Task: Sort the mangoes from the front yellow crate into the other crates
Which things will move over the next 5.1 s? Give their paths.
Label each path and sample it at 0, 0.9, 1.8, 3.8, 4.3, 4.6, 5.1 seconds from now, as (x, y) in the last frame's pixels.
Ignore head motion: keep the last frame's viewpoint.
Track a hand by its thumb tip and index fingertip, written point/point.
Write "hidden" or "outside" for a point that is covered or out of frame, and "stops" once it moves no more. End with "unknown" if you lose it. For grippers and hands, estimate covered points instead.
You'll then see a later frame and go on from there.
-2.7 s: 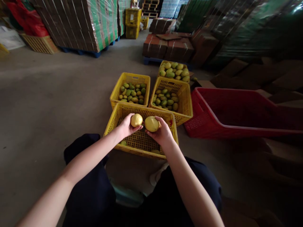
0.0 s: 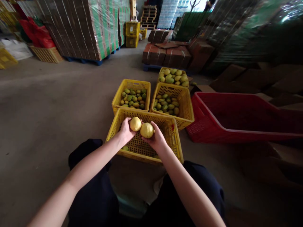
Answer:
small yellow mango: (135, 124) (135, 133) (149, 130) hidden hidden hidden (157, 135)
large pale yellow mango: (147, 131) (142, 119) (138, 125) (134, 119) (132, 120) (134, 120) (131, 118)
left hand: (132, 118)/(138, 116) (134, 114)/(141, 115) (135, 112)/(145, 119) (131, 113)/(138, 111) (131, 114)/(137, 112) (131, 114)/(138, 113) (128, 110)/(131, 111)
right hand: (150, 121)/(146, 125) (132, 139)/(133, 126) (140, 132)/(147, 121) unknown

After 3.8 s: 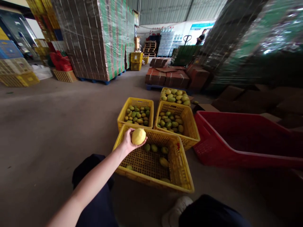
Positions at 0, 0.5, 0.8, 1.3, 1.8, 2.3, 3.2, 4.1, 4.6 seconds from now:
small yellow mango: hidden hidden hidden (162, 154) (160, 145) (157, 148) (159, 150) (159, 150) (151, 147)
large pale yellow mango: (138, 136) (137, 137) (139, 137) (136, 135) (143, 140) (142, 137) (142, 137) (142, 143) (138, 138)
left hand: (136, 130)/(142, 128) (136, 130)/(142, 129) (136, 131)/(142, 130) (133, 127)/(135, 128) (139, 133)/(146, 132) (139, 133)/(145, 131) (138, 133)/(144, 132) (140, 131)/(149, 133) (133, 132)/(140, 132)

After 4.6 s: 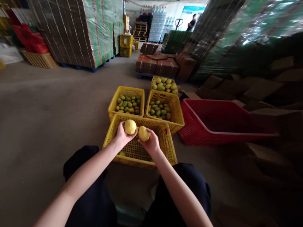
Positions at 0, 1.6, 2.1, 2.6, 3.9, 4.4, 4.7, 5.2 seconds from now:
large pale yellow mango: (130, 127) (125, 134) (127, 139) (169, 102) hidden hidden hidden hidden
small ridged green mango: (122, 154) hidden hidden hidden (122, 154) (137, 123) (137, 130) (135, 129)
large yellow-green mango: (145, 136) (145, 136) (145, 136) hidden (144, 148) (155, 127) (151, 133) (149, 132)
left hand: (125, 121)/(132, 121) (121, 128)/(129, 129) (126, 135)/(131, 137) (167, 108)/(168, 110) (129, 143)/(127, 144) (141, 122)/(138, 120) (141, 135)/(138, 125) (140, 130)/(135, 125)

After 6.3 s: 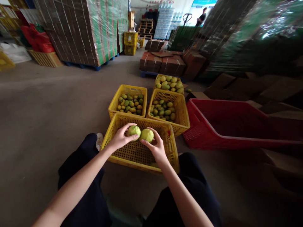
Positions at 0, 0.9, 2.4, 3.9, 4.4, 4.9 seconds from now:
small ridged green mango: (134, 132) (127, 134) (126, 135) (126, 140) (121, 141) (130, 140)
large yellow-green mango: (147, 136) (151, 139) (151, 140) (150, 143) (145, 139) (148, 141)
left hand: (139, 136)/(138, 126) (127, 126)/(129, 127) (124, 128)/(128, 127) (125, 133)/(130, 133) (120, 134)/(125, 134) (129, 133)/(135, 133)
right hand: (142, 141)/(146, 129) (155, 130)/(150, 136) (155, 133)/(150, 132) (154, 135)/(151, 134) stops

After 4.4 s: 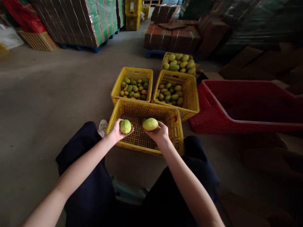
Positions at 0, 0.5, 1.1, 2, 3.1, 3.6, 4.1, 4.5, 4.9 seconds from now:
small ridged green mango: (125, 127) (136, 126) (141, 127) (143, 128) (138, 129) (136, 121) (132, 118) (133, 118) (133, 120)
large yellow-green mango: (150, 125) (154, 127) (160, 131) (157, 130) hidden (148, 124) (152, 124) (150, 123) (149, 124)
left hand: (124, 120)/(129, 120) (134, 119)/(140, 119) (139, 120)/(146, 120) (140, 118)/(150, 122) (138, 119)/(141, 123) (132, 114)/(135, 115) (129, 111)/(133, 110) (127, 111)/(134, 110) (131, 115)/(136, 112)
right hand: (156, 122)/(154, 119) (158, 121)/(156, 120) (163, 123)/(162, 123) (166, 125)/(154, 122) unknown

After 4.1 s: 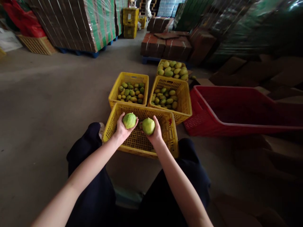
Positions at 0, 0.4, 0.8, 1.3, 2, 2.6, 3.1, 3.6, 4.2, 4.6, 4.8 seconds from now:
small ridged green mango: (129, 120) (130, 121) (130, 123) (138, 128) (110, 144) (124, 147) (132, 122) (134, 123) (135, 122) (133, 122) (132, 122)
large yellow-green mango: (148, 126) (146, 126) (145, 127) (149, 134) (177, 169) (153, 158) (151, 125) (151, 126) stops
left hand: (126, 114)/(129, 112) (124, 113)/(131, 113) (128, 117)/(133, 115) (135, 123)/(139, 123) (110, 135)/(116, 140) (121, 138)/(127, 141) (130, 113)/(134, 115) (132, 115)/(136, 115) (131, 117)/(136, 115) unknown
right hand: (152, 116)/(147, 119) (150, 116)/(146, 119) (148, 116)/(145, 120) (153, 123)/(150, 127) (176, 155)/(171, 157) (155, 148)/(150, 150) (154, 115)/(153, 117) (154, 118)/(152, 120) (156, 118)/(154, 120) (152, 122)/(150, 123) (154, 122)/(151, 122)

